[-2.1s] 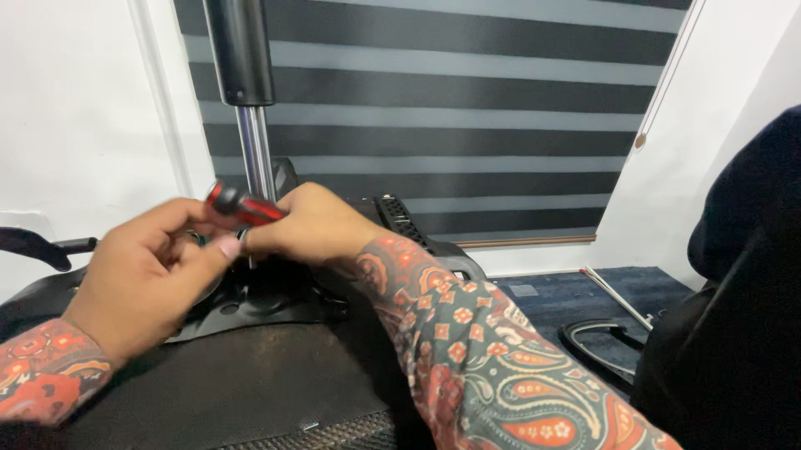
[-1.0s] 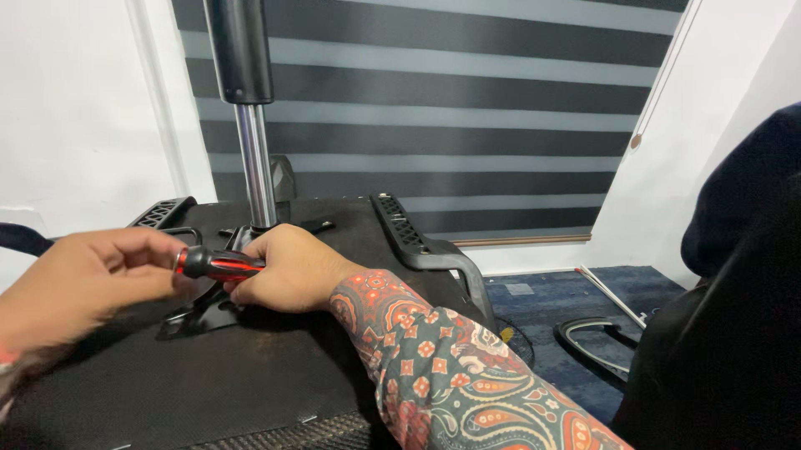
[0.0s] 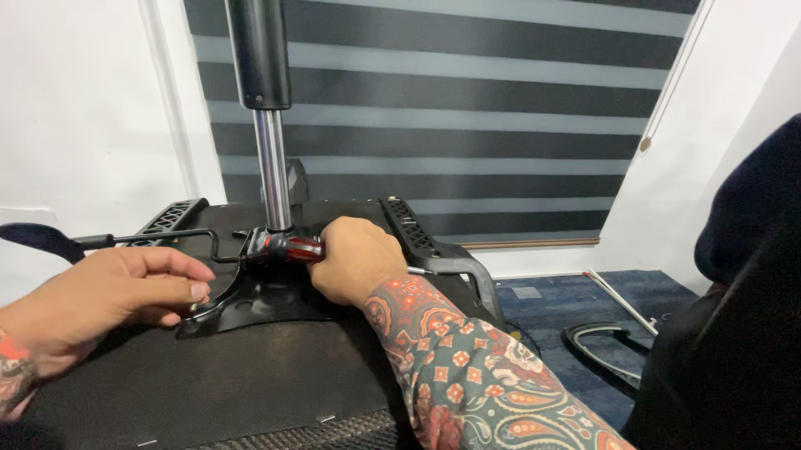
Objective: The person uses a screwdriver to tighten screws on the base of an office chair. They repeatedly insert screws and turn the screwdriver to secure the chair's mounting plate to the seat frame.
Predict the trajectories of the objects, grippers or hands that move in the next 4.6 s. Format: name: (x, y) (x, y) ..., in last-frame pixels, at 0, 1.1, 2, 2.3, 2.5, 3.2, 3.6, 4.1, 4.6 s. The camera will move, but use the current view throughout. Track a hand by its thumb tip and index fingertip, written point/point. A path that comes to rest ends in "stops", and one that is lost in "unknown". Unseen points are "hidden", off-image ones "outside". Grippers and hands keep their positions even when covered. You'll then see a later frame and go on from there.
red and black screwdriver: (313, 251) (353, 228) (324, 262) (325, 263) (329, 263) (335, 238) (355, 215) (348, 250) (337, 261)
small metal screw: (196, 305) hidden hidden hidden hidden hidden (244, 282) hidden hidden
left hand: (199, 288)/(202, 284) (185, 285)/(192, 301) (226, 302)/(173, 336) (228, 302)/(177, 331) (231, 304)/(184, 327) (189, 271)/(209, 270) (245, 294)/(256, 266) (246, 267)/(247, 273) (253, 285)/(222, 296)
right hand: (317, 268)/(329, 262) (332, 249)/(348, 240) (320, 284)/(321, 272) (323, 280)/(324, 268) (327, 278)/(326, 268) (332, 255)/(331, 247) (339, 229)/(360, 214) (340, 270)/(355, 260) (330, 292)/(339, 288)

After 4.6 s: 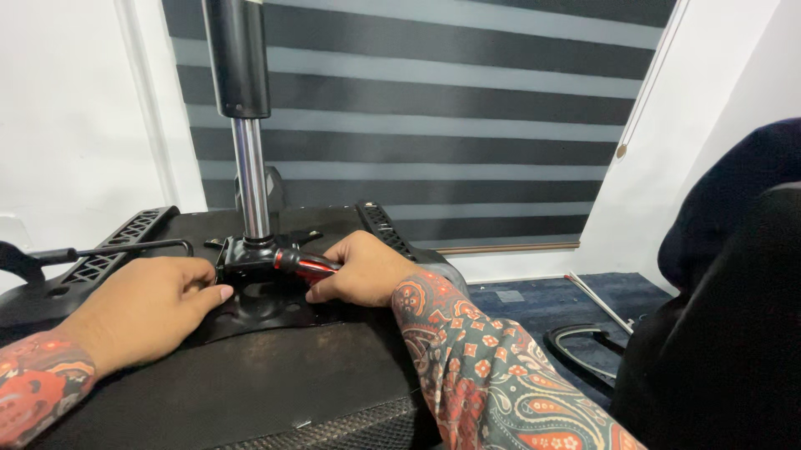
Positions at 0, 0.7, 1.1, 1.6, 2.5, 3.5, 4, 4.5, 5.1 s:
red and black screwdriver: (318, 267) (312, 267) (317, 254) (313, 251) (307, 253) (237, 275) (240, 264) (244, 260) (249, 256)
small metal screw: hidden hidden (181, 275) (193, 287) (217, 310) (221, 314) (224, 310) hidden hidden
left hand: (231, 293)/(200, 304) (211, 288)/(195, 303) (178, 263)/(194, 263) (243, 300)/(237, 297) (200, 273)/(208, 276) (223, 298)/(231, 270) (215, 286)/(226, 283) (233, 305)/(229, 308) (237, 297)/(234, 290)
right hand: (311, 299)/(321, 295) (311, 298)/(319, 292) (317, 272)/(320, 251) (307, 270)/(317, 255) (300, 273)/(309, 260) (247, 302)/(239, 240) (241, 295)/(244, 240) (240, 288)/(247, 257) (236, 288)/(250, 253)

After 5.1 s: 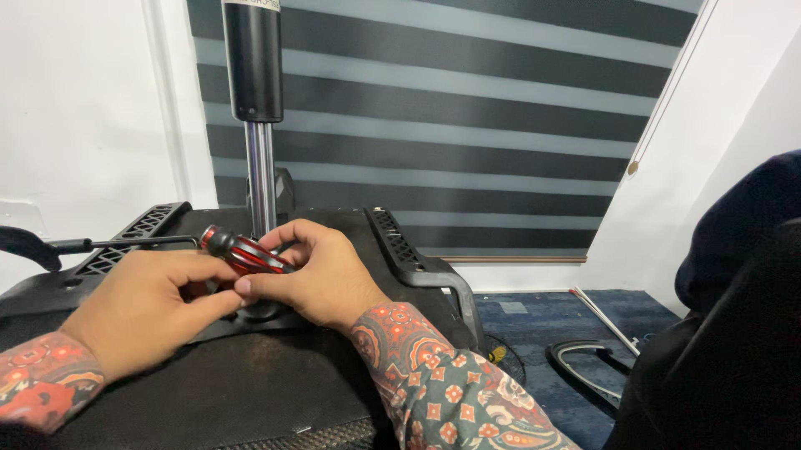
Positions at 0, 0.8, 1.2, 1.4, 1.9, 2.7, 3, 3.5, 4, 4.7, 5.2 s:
red and black screwdriver: (259, 257) (341, 267) (338, 268) (333, 266) (321, 266) (336, 199) (342, 161) (337, 169) (330, 171) (329, 175) (338, 182)
left hand: (245, 297)/(243, 290) (315, 320)/(320, 300) (320, 313)/(336, 308) (324, 316)/(328, 314) (346, 316)/(331, 305) (342, 314)/(331, 305) (334, 318)/(328, 310) (341, 314)/(331, 302) (341, 313)/(330, 300) (339, 295)/(333, 295) (343, 293)/(342, 299)
right hand: (245, 289)/(260, 255) (341, 300)/(343, 271) (337, 310)/(337, 273) (331, 310)/(332, 270) (320, 302)/(312, 272) (321, 212)/(329, 206) (325, 148)/(328, 145) (316, 163)/(323, 150) (308, 162)/(326, 146) (314, 188)/(313, 188) (321, 244)/(336, 253)

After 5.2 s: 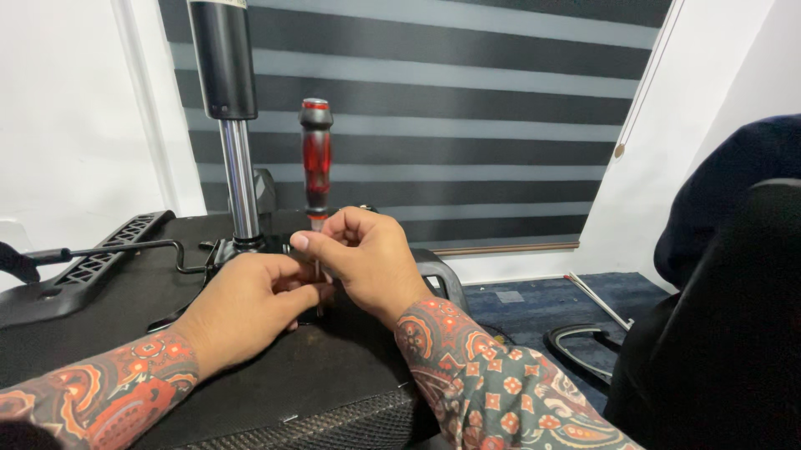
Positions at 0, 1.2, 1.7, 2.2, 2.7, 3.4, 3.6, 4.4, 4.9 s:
red and black screwdriver: (317, 177) (314, 178) (308, 176) (303, 176) (348, 185) (293, 185) (307, 179) (298, 185) (314, 183)
left hand: (328, 288)/(328, 294) (321, 282)/(326, 280) (321, 276)/(323, 276) (322, 284)/(319, 284) (320, 283)/(330, 275) (309, 285)/(306, 292) (318, 282)/(324, 282) (320, 284)/(319, 285) (326, 285)/(315, 296)
right hand: (302, 240)/(319, 248) (301, 243)/(315, 256) (301, 234)/(303, 242) (301, 243)/(312, 249) (307, 239)/(297, 248) (296, 250)/(291, 266) (309, 240)/(293, 251) (297, 257)/(308, 262) (303, 247)/(317, 249)

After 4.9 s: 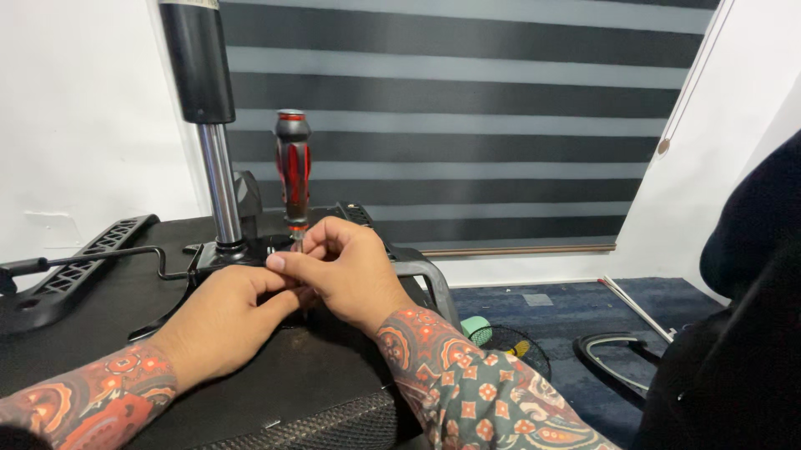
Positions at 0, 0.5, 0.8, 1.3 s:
red and black screwdriver: (295, 188) (301, 191) (296, 192) (315, 189)

